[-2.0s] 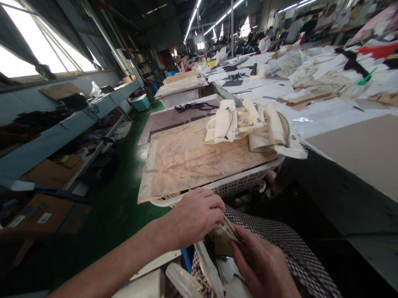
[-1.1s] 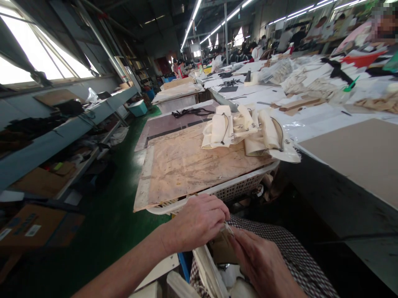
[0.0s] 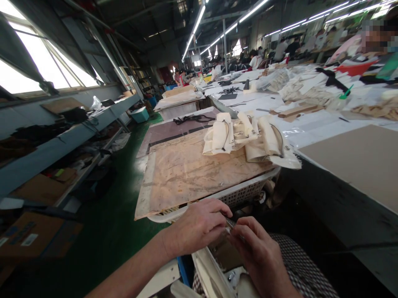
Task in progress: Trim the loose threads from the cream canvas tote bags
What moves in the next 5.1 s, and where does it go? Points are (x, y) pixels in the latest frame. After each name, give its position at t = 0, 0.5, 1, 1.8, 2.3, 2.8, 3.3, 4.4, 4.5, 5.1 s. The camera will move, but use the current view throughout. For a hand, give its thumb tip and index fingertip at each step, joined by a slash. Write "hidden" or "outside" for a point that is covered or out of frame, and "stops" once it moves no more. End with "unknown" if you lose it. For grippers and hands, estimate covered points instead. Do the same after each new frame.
cream canvas tote bag: (218, 267) (218, 263) (216, 265) (213, 256) (214, 254) (214, 255) (215, 263) (210, 255) (211, 256) (208, 260)
left hand: (226, 227)/(226, 234) (223, 223)/(223, 229) (223, 227)/(217, 227) (211, 218)/(211, 223) (211, 217)/(213, 221) (215, 215)/(213, 223) (215, 219)/(214, 225) (207, 234)/(210, 213) (203, 232)/(206, 216) (203, 227)/(206, 231)
right hand: (236, 235)/(232, 240) (233, 234)/(233, 241) (228, 233)/(227, 222) (223, 239)/(212, 234) (225, 236)/(212, 232) (229, 233)/(220, 237) (218, 229)/(220, 237) (215, 224)/(218, 236) (215, 224)/(219, 237) (217, 232)/(218, 246)

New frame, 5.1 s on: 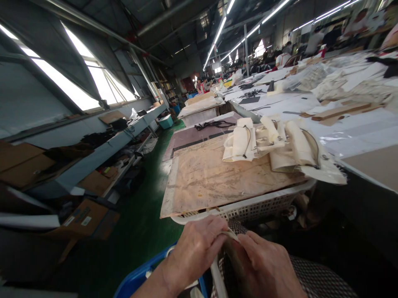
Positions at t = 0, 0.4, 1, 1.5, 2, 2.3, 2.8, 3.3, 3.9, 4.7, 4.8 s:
cream canvas tote bag: (228, 270) (229, 274) (238, 277) (238, 266) (238, 271) (239, 272) (238, 276) (237, 272) (239, 289) (235, 285) (236, 284)
left hand: (223, 235)/(226, 240) (223, 233)/(226, 238) (235, 234)/(239, 241) (226, 241)/(234, 223) (226, 238)/(233, 234) (227, 241)/(234, 238) (225, 241)/(231, 238) (225, 236)/(230, 236) (219, 250)/(224, 253) (218, 245)/(224, 243) (223, 242)/(228, 244)
right hand: (238, 243)/(239, 258) (242, 245)/(238, 258) (250, 245)/(240, 234) (248, 240)/(243, 246) (246, 235)/(239, 232) (245, 233)/(241, 235) (243, 234)/(239, 243) (243, 234)/(236, 235) (245, 247)/(243, 260) (241, 243)/(245, 260) (240, 241)/(247, 259)

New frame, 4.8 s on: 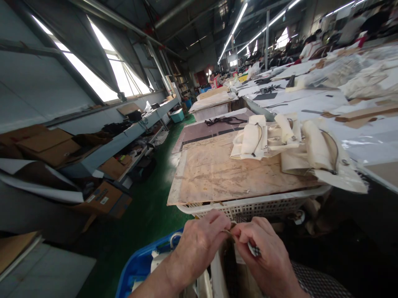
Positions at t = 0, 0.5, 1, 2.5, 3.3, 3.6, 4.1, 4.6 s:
cream canvas tote bag: (231, 270) (235, 273) (240, 284) (233, 260) (236, 260) (235, 260) (232, 263) (236, 264)
small metal thread snips: (254, 248) (251, 246) (254, 248) (250, 235) (254, 233) (253, 234) hidden hidden
left hand: (223, 232)/(227, 235) (232, 231)/(230, 238) (229, 237)/(229, 248) (225, 225)/(226, 235) (227, 225)/(229, 236) (223, 227)/(225, 237) (222, 231)/(215, 229) (227, 224)/(229, 238)
right hand: (240, 233)/(245, 250) (241, 237)/(242, 244) (247, 238)/(241, 243) (244, 225)/(238, 235) (243, 225)/(238, 233) (241, 225)/(240, 236) (236, 226)/(253, 234) (238, 224)/(251, 227)

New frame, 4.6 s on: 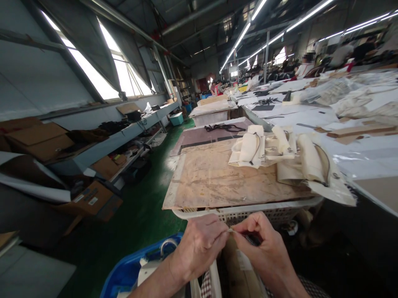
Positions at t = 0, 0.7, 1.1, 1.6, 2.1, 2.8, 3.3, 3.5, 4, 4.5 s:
cream canvas tote bag: (234, 272) (234, 269) (238, 270) (252, 261) (250, 270) hidden hidden hidden (260, 285) (252, 291)
left hand: (226, 231)/(228, 244) (229, 225)/(229, 240) (233, 224)/(233, 237) (240, 216)/(244, 226) (230, 225)/(235, 229) (229, 241)/(223, 245) (232, 236)/(229, 238) (234, 230)/(231, 232) (236, 238)/(233, 239) (226, 254)/(226, 252)
right hand: (237, 231)/(249, 235) (244, 237)/(239, 242) (245, 240)/(245, 243) (254, 231)/(257, 246) (243, 233)/(257, 253) unknown

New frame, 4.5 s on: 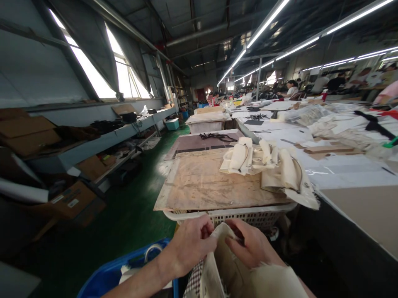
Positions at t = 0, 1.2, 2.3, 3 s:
cream canvas tote bag: (231, 272) (201, 262) (202, 272) (208, 270)
left hand: (213, 241)/(213, 241) (198, 229)/(200, 232) (199, 232)/(202, 238) (206, 232)/(209, 237)
right hand: (230, 238)/(223, 226) (210, 224)/(211, 238) (213, 232)/(209, 245) (216, 228)/(212, 237)

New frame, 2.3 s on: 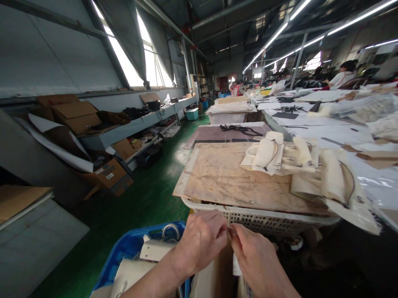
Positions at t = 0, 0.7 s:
left hand: (219, 228)/(223, 235) (227, 230)/(229, 235)
right hand: (234, 231)/(228, 243) (238, 228)/(232, 235)

